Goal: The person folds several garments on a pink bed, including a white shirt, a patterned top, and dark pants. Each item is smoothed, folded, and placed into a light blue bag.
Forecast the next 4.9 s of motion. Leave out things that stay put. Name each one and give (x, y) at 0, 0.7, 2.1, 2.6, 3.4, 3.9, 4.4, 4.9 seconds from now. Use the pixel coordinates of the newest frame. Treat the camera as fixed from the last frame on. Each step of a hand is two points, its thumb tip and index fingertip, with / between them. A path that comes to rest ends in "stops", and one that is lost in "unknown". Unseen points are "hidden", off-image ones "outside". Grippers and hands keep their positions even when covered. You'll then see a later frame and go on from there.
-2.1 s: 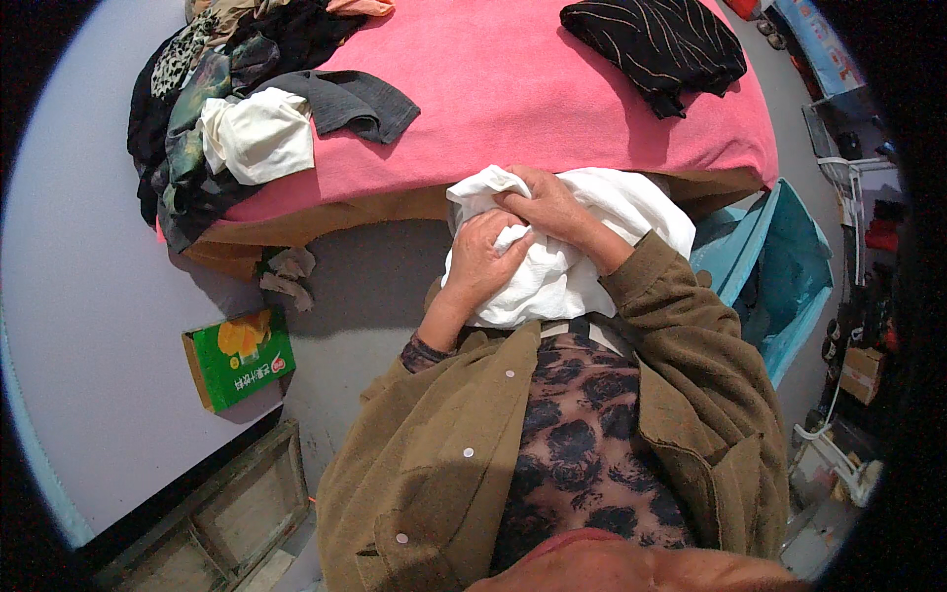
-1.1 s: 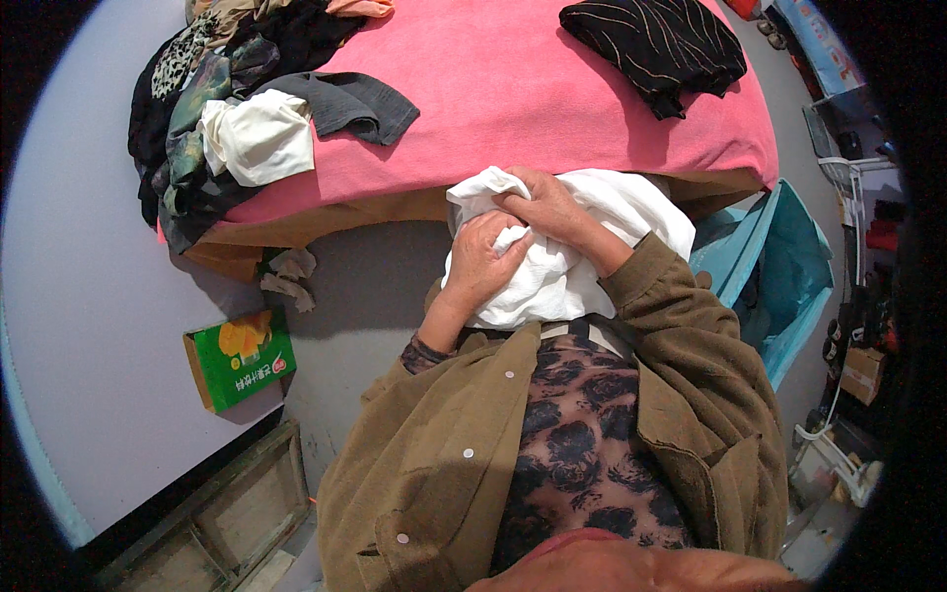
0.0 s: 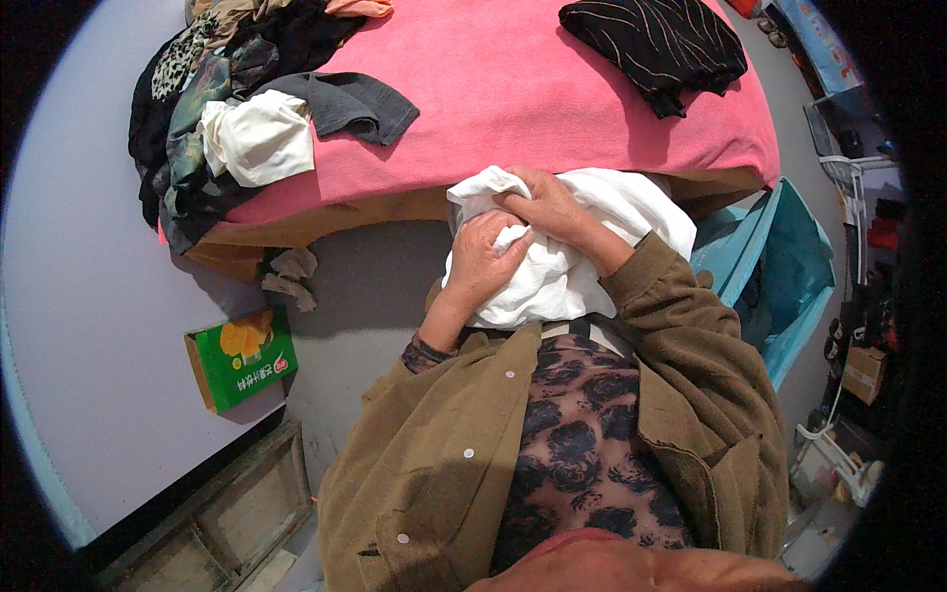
white shirt with floral embroidery: (559, 265) (561, 265) (561, 264) (560, 265) (561, 264) (559, 261) (574, 238) (574, 238)
left hand: (531, 240)/(519, 232) (533, 238)/(520, 226) (532, 236)/(518, 227) (532, 234)/(519, 229) (531, 236)/(519, 227) (527, 237)/(516, 225) (527, 83)/(524, 78) (642, 27)/(651, 36)
right hand: (503, 198)/(497, 188) (500, 196)/(494, 190) (502, 196)/(494, 188) (503, 196)/(495, 187) (502, 196)/(496, 187) (498, 196)/(496, 186) (737, 118)/(725, 104) (710, 81)/(673, 64)

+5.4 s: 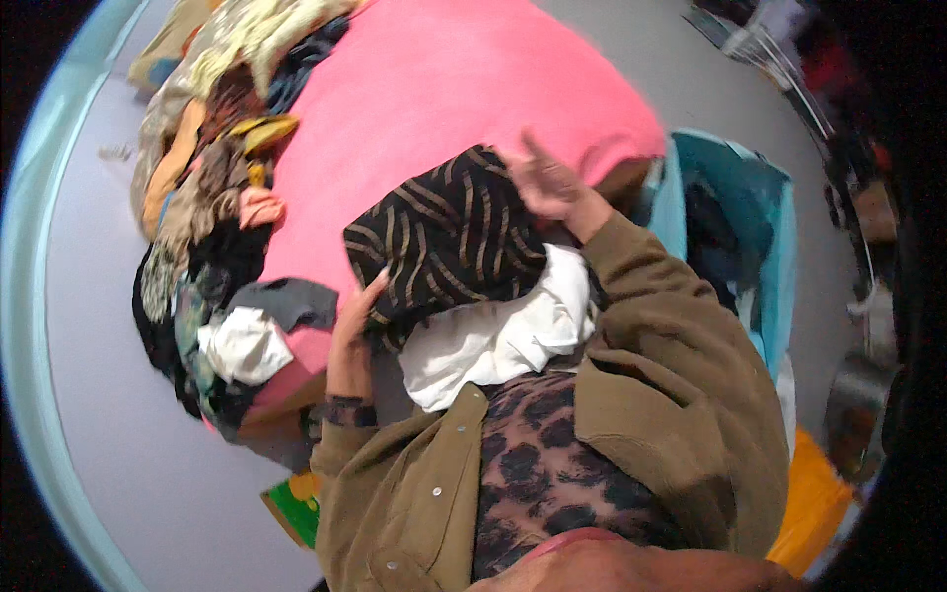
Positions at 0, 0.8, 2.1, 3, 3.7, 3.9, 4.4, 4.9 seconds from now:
white shirt with floral embroidery: (496, 333) (496, 333) (496, 333) (463, 189) (465, 202) (461, 205) (431, 229) (493, 230)
black top with gold wavy stripes: (447, 241) (770, 258) (706, 290) hidden hidden hidden hidden hidden
left hand: (383, 271)/(389, 263) (709, 178)/(706, 131) (369, 319)/(360, 303) (315, 333)/(321, 319) (411, 296)/(364, 268) (412, 305)/(392, 275) (278, 338)/(276, 320) (374, 396)/(380, 374)
right hand: (519, 124)/(472, 147) (823, 273)/(813, 255) (738, 202)/(726, 194) (567, 124)/(546, 124) (518, 208)/(530, 176) (481, 273)/(484, 228) (601, 101)/(577, 94) (609, 173)/(582, 164)

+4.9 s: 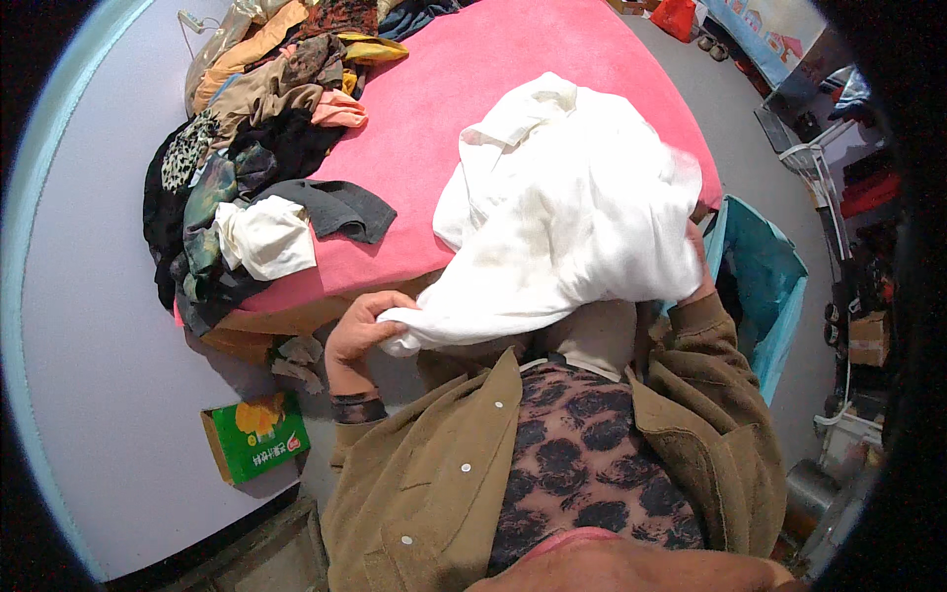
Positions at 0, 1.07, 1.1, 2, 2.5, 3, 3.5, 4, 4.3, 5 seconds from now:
white shirt with floral embroidery: (562, 215) outside outside (517, 137) (515, 152) (518, 168) (520, 177) (518, 184) (517, 189) (531, 160)
left hand: (401, 327)/(412, 308) (149, 132)/(149, 115) (178, 138)/(177, 122) (421, 233)/(417, 200) (407, 262)/(404, 222) (398, 260)/(400, 216) (415, 258)/(417, 231) (303, 257)/(296, 251) (457, 265)/(454, 237) (538, 316)/(541, 312)
right hand: (675, 205)/(654, 190) outside outside (641, 177)/(642, 159) (627, 248)/(621, 234) (663, 227)/(654, 225) (648, 260)/(648, 249) (660, 229)/(658, 223) (649, 229)/(649, 215) (658, 149)/(669, 138)

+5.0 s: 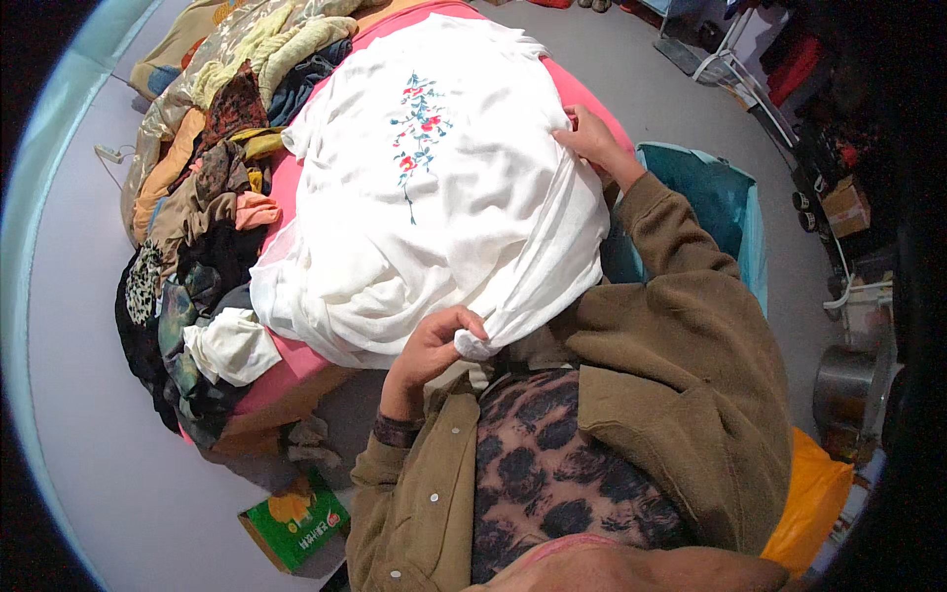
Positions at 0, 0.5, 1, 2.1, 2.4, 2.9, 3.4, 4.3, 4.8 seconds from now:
white shirt with floral embroidery: (436, 192) (431, 180) (433, 180) (416, 187) (410, 183) (407, 189) (385, 199) (398, 205) (380, 217)
left hand: (479, 343)/(480, 338) (419, 350)/(421, 344) (359, 331)/(362, 322) (511, 275)/(489, 228) (502, 276)/(502, 249) (469, 251)/(482, 249) (404, 279)/(386, 258) (326, 256)/(314, 232) (310, 273)/(269, 257)
right hand: (554, 130)/(563, 114) (544, 80)/(541, 78) (523, 77)/(521, 75) (535, 248)/(505, 226) (555, 78)/(552, 74) (519, 38)/(518, 27) (432, 78)/(432, 56) (413, 93)/(411, 85) (304, 159)/(303, 137)

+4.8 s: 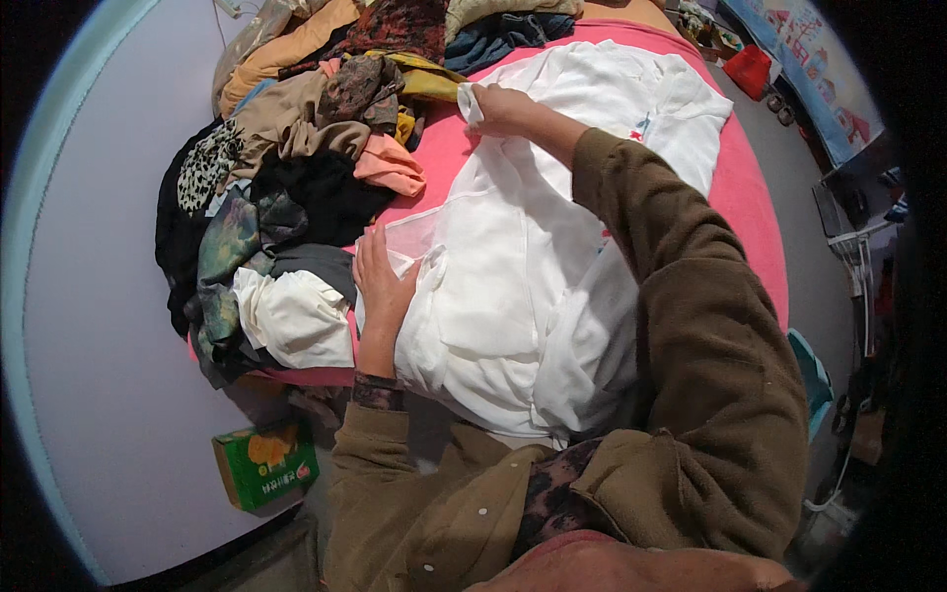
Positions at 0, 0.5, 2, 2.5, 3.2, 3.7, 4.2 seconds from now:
white shirt with floral embroidery: (530, 249) (542, 251) (618, 275) (598, 298) (600, 327) (624, 348) (678, 226)
left hand: (419, 265)/(380, 224) (418, 243)/(395, 224) (505, 410)/(512, 384) (503, 403)/(503, 379) (505, 433)/(522, 409) (519, 474)/(532, 459) (552, 313)/(549, 267)
right hand: (471, 128)/(479, 100) (531, 53)/(532, 56) (709, 163)/(701, 146) (657, 356)/(638, 346) (601, 426)/(578, 395) (603, 485)/(582, 435) (703, 343)/(709, 313)

